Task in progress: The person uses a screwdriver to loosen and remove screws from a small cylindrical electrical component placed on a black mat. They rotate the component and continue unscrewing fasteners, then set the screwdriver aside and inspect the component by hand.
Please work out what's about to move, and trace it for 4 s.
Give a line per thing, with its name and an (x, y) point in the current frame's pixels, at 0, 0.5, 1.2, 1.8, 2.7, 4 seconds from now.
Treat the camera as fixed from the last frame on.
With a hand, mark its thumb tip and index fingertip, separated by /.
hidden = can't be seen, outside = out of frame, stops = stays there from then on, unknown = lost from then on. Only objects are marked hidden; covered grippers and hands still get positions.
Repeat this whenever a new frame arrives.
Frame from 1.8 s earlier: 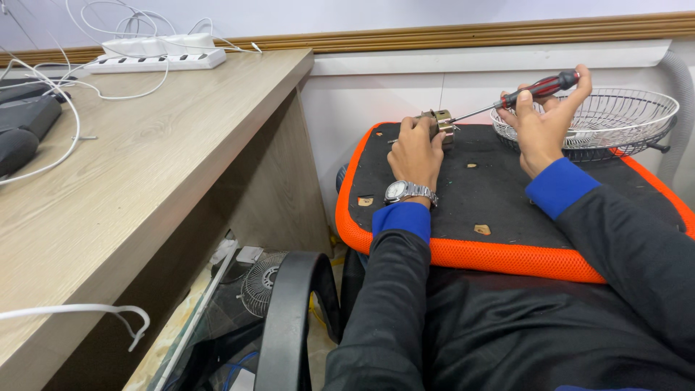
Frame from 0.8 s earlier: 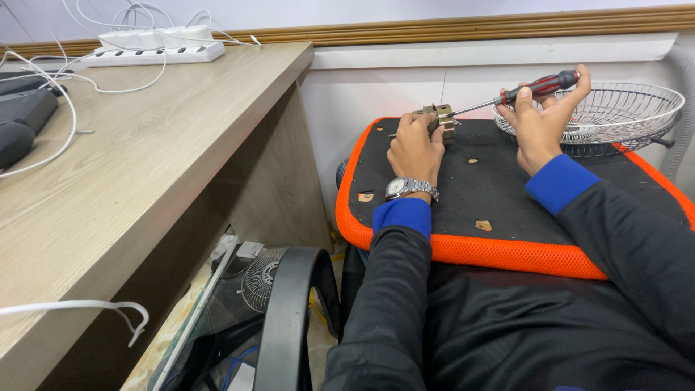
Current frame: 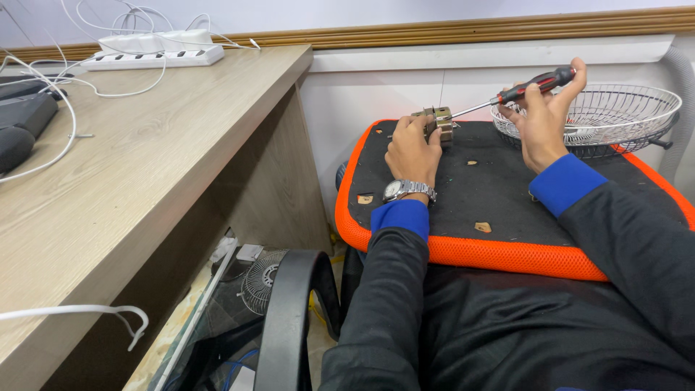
left hand: (439, 130)/(429, 118) (437, 129)/(428, 118) (437, 130)/(419, 113) (434, 130)/(414, 114) (423, 129)/(413, 123) (425, 132)/(414, 117)
right hand: (528, 88)/(572, 62) (530, 88)/(572, 62) (527, 87)/(568, 61) (522, 94)/(563, 66) (525, 87)/(559, 64) (533, 86)/(557, 61)

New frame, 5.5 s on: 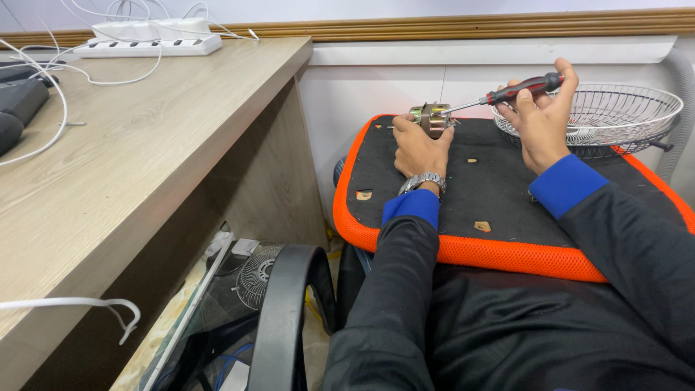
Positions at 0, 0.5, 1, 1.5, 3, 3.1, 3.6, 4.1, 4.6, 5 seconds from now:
left hand: (451, 127)/(409, 118) (450, 130)/(410, 118) (443, 132)/(408, 121) (433, 132)/(410, 115) (432, 132)/(410, 115) (431, 129)/(409, 113) (428, 129)/(410, 116) (430, 134)/(409, 117) stops
right hand: (522, 91)/(557, 62) (514, 94)/(550, 65) (522, 90)/(555, 63) (522, 89)/(556, 64) (519, 90)/(548, 67) (522, 92)/(548, 68) (519, 98)/(550, 66) (523, 94)/(550, 68) (519, 99)/(545, 71) (519, 99)/(545, 72)

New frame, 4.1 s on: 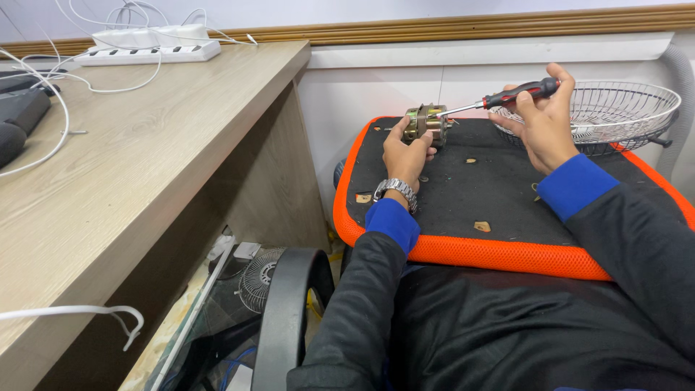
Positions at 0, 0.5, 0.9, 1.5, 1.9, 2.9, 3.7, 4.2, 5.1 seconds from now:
left hand: (429, 135)/(408, 118) (426, 137)/(408, 117) (426, 137)/(408, 117) (424, 138)/(408, 116) (425, 139)/(409, 116) (425, 145)/(409, 115) (420, 147)/(412, 120) (432, 137)/(405, 118) (431, 141)/(411, 111)

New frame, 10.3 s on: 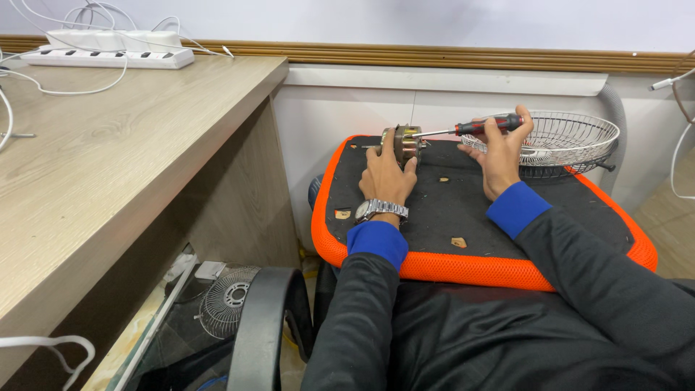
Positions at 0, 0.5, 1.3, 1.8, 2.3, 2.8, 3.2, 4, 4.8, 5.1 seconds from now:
red and black screwdriver: (470, 128) (469, 127) (469, 129) (470, 128) (468, 131) (468, 130) (470, 130) (446, 148) (483, 123) (479, 123)
right hand: (491, 122)/(517, 105) (491, 125)/(517, 104) (490, 123)/(517, 108) (488, 122)/(508, 107) (488, 126)/(510, 109) (487, 124)/(510, 106) (489, 123)/(508, 108) (454, 135)/(471, 110) (498, 125)/(538, 108) (491, 125)/(534, 100)

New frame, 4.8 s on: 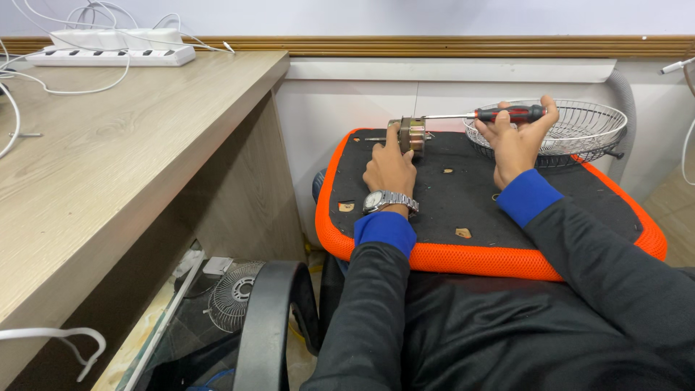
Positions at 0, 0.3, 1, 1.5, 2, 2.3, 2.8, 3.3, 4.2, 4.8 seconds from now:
red and black screwdriver: (486, 114) (483, 114) (476, 120) (476, 117) (476, 116) (479, 117) (473, 121) stops
right hand: (502, 115)/(543, 97) (495, 115)/(539, 88) (489, 118)/(525, 95) (490, 114)/(521, 91) (495, 109)/(518, 91) (500, 113)/(526, 90) (494, 118)/(524, 91) (491, 123)/(522, 95) stops

